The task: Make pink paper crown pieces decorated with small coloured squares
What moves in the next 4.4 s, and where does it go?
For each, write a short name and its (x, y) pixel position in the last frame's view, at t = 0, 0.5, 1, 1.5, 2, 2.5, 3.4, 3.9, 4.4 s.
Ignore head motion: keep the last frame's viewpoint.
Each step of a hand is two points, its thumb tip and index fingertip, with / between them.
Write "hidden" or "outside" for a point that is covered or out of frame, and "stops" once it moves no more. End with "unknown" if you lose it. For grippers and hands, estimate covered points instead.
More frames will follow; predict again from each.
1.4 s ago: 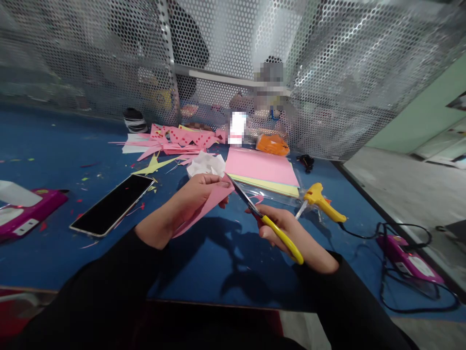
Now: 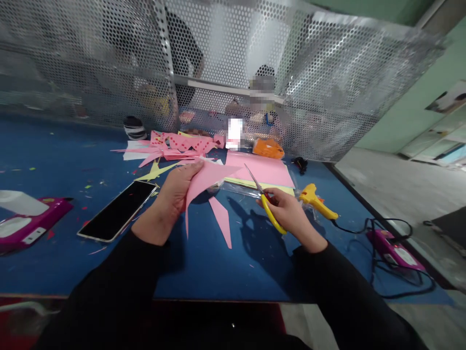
scissors with yellow and red handles: (264, 197) (258, 181) (262, 184) stops
folded pink paper triangle: (205, 180) (207, 186) (203, 180) (172, 162) (175, 164) (176, 163) (178, 167) (183, 169) (187, 174)
narrow pink paper strip: (221, 220) (221, 220) (221, 220) (219, 227) (219, 228) (219, 224) (219, 231) (247, 189) hidden
left hand: (209, 161)/(208, 165) (202, 161)/(201, 169) (192, 156)/(190, 166) (156, 145)/(154, 152) (157, 145)/(157, 150) (159, 144)/(159, 151) (162, 146)/(162, 153) (165, 147)/(164, 153) (179, 149)/(178, 163)
right hand: (255, 198)/(260, 195) (251, 181)/(254, 175) (217, 221)/(221, 218) (220, 218)/(221, 217) (220, 216)/(223, 212) (220, 214)/(224, 210) (209, 212)/(216, 203) (232, 176)/(235, 171) (217, 121)/(219, 132)

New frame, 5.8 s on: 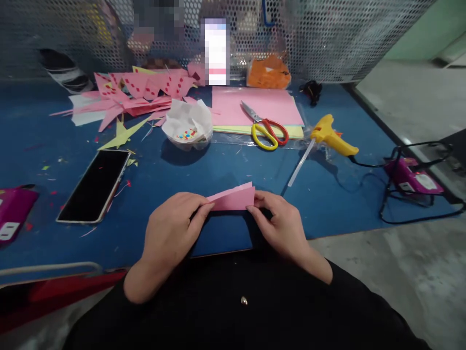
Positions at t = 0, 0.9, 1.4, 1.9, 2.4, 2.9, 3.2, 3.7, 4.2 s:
folded pink paper triangle: (229, 199) (237, 195) (239, 195) (240, 196) (241, 195) (239, 197) (238, 199) (228, 195) (228, 199)
left hand: (211, 203)/(212, 209) (226, 194)/(223, 200) (229, 190)/(228, 194) (229, 189)/(228, 193) (229, 189)/(228, 193) (228, 189)/(229, 194) (228, 191)/(228, 194) (256, 227)/(252, 207) (233, 234)/(231, 210)
right hand: (252, 205)/(247, 196) (253, 199)/(257, 178) (256, 195)/(260, 177) (256, 197)/(258, 180) (258, 193)/(257, 171) (256, 197)/(252, 185) (252, 202)/(252, 186) (256, 203)/(253, 187) (256, 204)/(253, 187)

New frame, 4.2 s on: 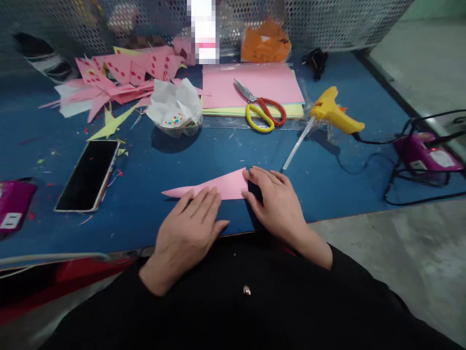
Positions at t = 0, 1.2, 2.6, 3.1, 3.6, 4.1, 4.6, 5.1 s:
scissors with yellow and red handles: (258, 104) (258, 104) (258, 104) (258, 104) (250, 106) (260, 61) (246, 93) (260, 85)
folded pink paper triangle: (218, 186) (211, 153) (200, 106) (192, 114) (178, 106) (159, 99) (172, 105) (186, 98)
left hand: (224, 220)/(222, 197) (197, 144)/(199, 157) (201, 103)/(201, 123) (211, 118)/(206, 127) (195, 113)/(193, 119) (176, 103)/(176, 110) (193, 105)/(194, 114) (176, 96)/(177, 109)
right hand: (248, 189)/(245, 173) (224, 149)/(233, 155) (206, 138)/(214, 137) (243, 105)/(242, 113) (255, 123)/(256, 106) (250, 106)/(254, 53) (225, 115)/(247, 91) (232, 108)/(254, 88)

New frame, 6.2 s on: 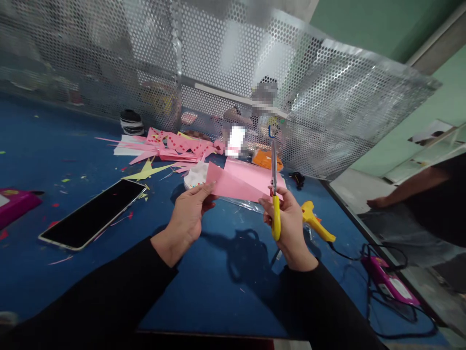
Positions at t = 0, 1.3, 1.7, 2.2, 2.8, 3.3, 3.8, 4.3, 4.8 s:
scissors with yellow and red handles: (275, 193) (271, 195) (276, 193) (274, 195) (265, 200) (272, 199) (265, 212) (252, 217) (253, 217)
folded pink paper triangle: (229, 186) (226, 192) (230, 188) (226, 183) (216, 188) (209, 183) (186, 175) (202, 183) (203, 184)
left hand: (220, 181)/(213, 186) (216, 174)/(211, 177) (222, 178)/(216, 180) (220, 179)/(213, 183) (235, 196)/(229, 197) (229, 192)/(224, 193) (209, 180)/(208, 181) (224, 191)/(221, 192) (224, 193)/(222, 194)
right hand: (257, 198)/(270, 189) (255, 202)/(267, 190) (257, 198)/(270, 189) (255, 198)/(267, 191) (248, 203)/(260, 195) (254, 203)/(263, 189) (256, 220)/(257, 204) (242, 226)/(244, 204) (242, 226)/(244, 203)

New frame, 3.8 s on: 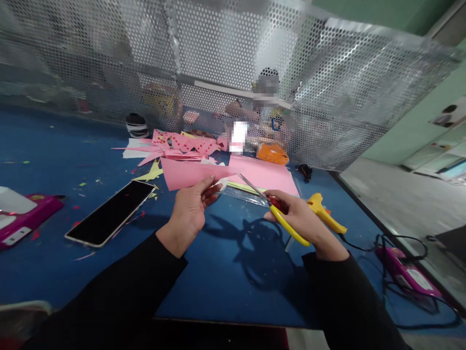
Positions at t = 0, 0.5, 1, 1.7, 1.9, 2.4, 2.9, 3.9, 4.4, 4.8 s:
scissors with yellow and red handles: (271, 206) (259, 212) stops
folded pink paper triangle: (191, 174) (207, 181) (208, 182) (208, 180) (209, 178) (209, 175) (212, 172) (214, 175) stops
left hand: (214, 177)/(213, 178) (228, 187)/(226, 189) (229, 189)/(227, 190) (231, 187)/(228, 190) (231, 186)/(228, 188) (232, 183)/(226, 185) (223, 177)/(219, 180) (230, 182)/(224, 185) (230, 182)/(223, 186) (234, 183)/(225, 187)
right hand: (262, 214)/(262, 198) (249, 221)/(250, 199) (248, 221)/(250, 198) (250, 221)/(249, 202) (251, 221)/(249, 203) (250, 221)/(249, 211) (250, 220)/(249, 211) (248, 221)/(250, 208) (248, 220)/(251, 217) (247, 223)/(250, 209)

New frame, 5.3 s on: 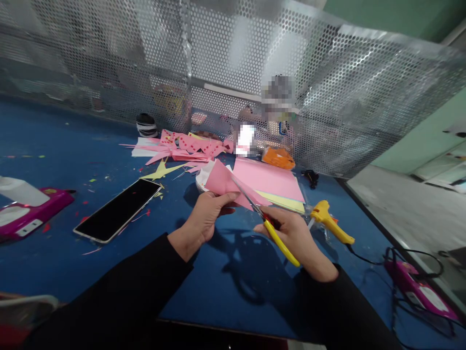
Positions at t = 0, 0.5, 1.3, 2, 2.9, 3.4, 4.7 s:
folded pink paper triangle: (226, 184) (230, 184) (231, 190) (233, 193) (232, 194) (235, 198) (238, 200)
left hand: (242, 192)/(237, 194) (228, 175)/(222, 175) (230, 179)/(226, 180) (234, 184)/(230, 184) (231, 176)/(226, 180) (237, 179)/(230, 183) (237, 182)/(231, 185)

